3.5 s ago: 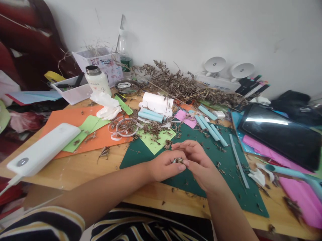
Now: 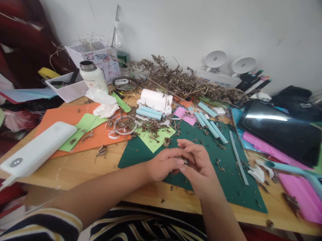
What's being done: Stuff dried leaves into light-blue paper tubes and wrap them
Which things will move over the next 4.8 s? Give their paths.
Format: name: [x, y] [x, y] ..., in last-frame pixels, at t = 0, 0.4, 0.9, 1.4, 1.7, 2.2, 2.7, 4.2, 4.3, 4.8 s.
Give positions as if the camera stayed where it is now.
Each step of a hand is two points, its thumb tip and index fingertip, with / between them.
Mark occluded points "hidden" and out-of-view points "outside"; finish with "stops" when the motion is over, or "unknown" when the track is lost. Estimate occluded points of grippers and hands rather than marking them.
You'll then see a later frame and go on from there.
left hand: [186, 164]/[190, 168] [184, 164]/[186, 167] [185, 161]/[184, 160] [185, 161]/[186, 158] [185, 162]/[186, 158] [177, 158]/[189, 158] [181, 159]/[190, 158] [193, 181]/[182, 171] [194, 181]/[180, 170] [187, 177]/[183, 170]
right hand: [179, 165]/[183, 154] [187, 170]/[182, 161] [200, 157]/[197, 154] [203, 155]/[200, 153] [192, 158]/[189, 158] [191, 160]/[186, 154] [200, 143]/[199, 144] [186, 183]/[187, 175] [186, 180]/[190, 176] [195, 178]/[183, 173]

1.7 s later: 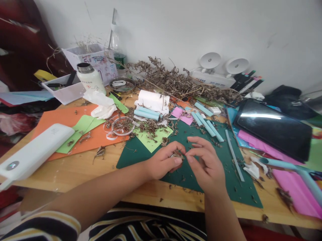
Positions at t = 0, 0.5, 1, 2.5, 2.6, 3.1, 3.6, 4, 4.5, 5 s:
light-blue paper tube: [177, 156] [177, 158] [176, 158] [174, 163] [175, 162] [176, 162] [177, 164] [175, 163] [176, 163] hidden
left hand: [181, 160]/[183, 157] [174, 156]/[185, 156] [177, 157]/[187, 157] [189, 178]/[179, 169] [191, 178]/[177, 169] [185, 175]/[180, 168] [186, 174]/[180, 169] [187, 176]/[181, 170] [190, 174]/[179, 169] [181, 162]/[177, 169]
right hand: [188, 157]/[186, 156] [187, 159]/[183, 153] [196, 142]/[196, 143] [183, 181]/[184, 172] [183, 178]/[187, 174] [191, 175]/[180, 171] [192, 173]/[182, 171] [180, 166]/[177, 167] [211, 152]/[210, 153] [233, 150]/[238, 158]

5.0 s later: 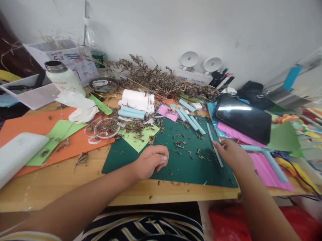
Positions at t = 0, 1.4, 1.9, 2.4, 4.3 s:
long translucent glue stick: [215, 145] [204, 136] [210, 148] [199, 152] [198, 143]
left hand: [166, 159]/[162, 166] [170, 167]/[167, 166] [172, 165]/[166, 165] [174, 169]/[173, 166] unknown
right hand: [213, 142]/[218, 148] [208, 140]/[191, 155] [260, 117]/[223, 156] [192, 158]/[186, 171] [202, 149]/[187, 160]

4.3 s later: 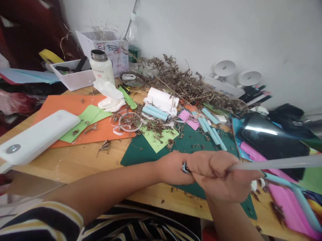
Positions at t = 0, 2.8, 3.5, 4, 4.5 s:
long translucent glue stick: [262, 165] [259, 164] [255, 168] [196, 169] [222, 150]
right hand: [283, 178]/[232, 178] [290, 177]/[239, 183] [283, 171]/[270, 184] [193, 173]/[189, 167] [200, 167]/[201, 173]

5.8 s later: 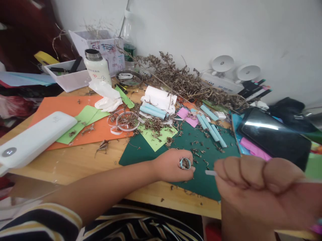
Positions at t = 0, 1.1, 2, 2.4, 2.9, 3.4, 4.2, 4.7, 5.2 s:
light-blue paper tube: [185, 163] [183, 166] [182, 165] [174, 151] [161, 140] [166, 140] [183, 160] [182, 161] [180, 159]
long translucent glue stick: [262, 177] [265, 144] [282, 154] [284, 158] [204, 149] [213, 143] [254, 189] [205, 165] [228, 158]
left hand: [192, 172]/[185, 170] [192, 169]/[189, 169] [192, 172]/[188, 173] [185, 161]/[180, 158] [156, 120]/[156, 127] [164, 120]/[166, 131] [193, 169]/[185, 165] [196, 170]/[184, 167] [190, 164]/[182, 171]
right hand: outside/[265, 190] [222, 164]/[208, 176] [284, 164]/[237, 177] [248, 153]/[235, 142] [207, 157]/[214, 146] [216, 155]/[212, 146] [235, 202]/[220, 191] [218, 181]/[214, 178] [241, 177]/[237, 175]

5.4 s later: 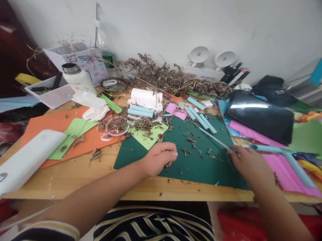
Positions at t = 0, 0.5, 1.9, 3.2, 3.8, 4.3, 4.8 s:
long translucent glue stick: [217, 141] [222, 147] stops
left hand: [177, 154]/[172, 163] [179, 152]/[173, 160] [183, 167]/[177, 160] [176, 163]/[175, 161] [180, 160]/[173, 159] [175, 152]/[172, 160] [164, 150]/[174, 159]
right hand: [234, 150]/[233, 147] [185, 151]/[188, 141] [172, 162]/[168, 155] [174, 151]/[174, 153] [197, 153]/[188, 151] [175, 162]/[172, 164] [175, 151]/[170, 154]

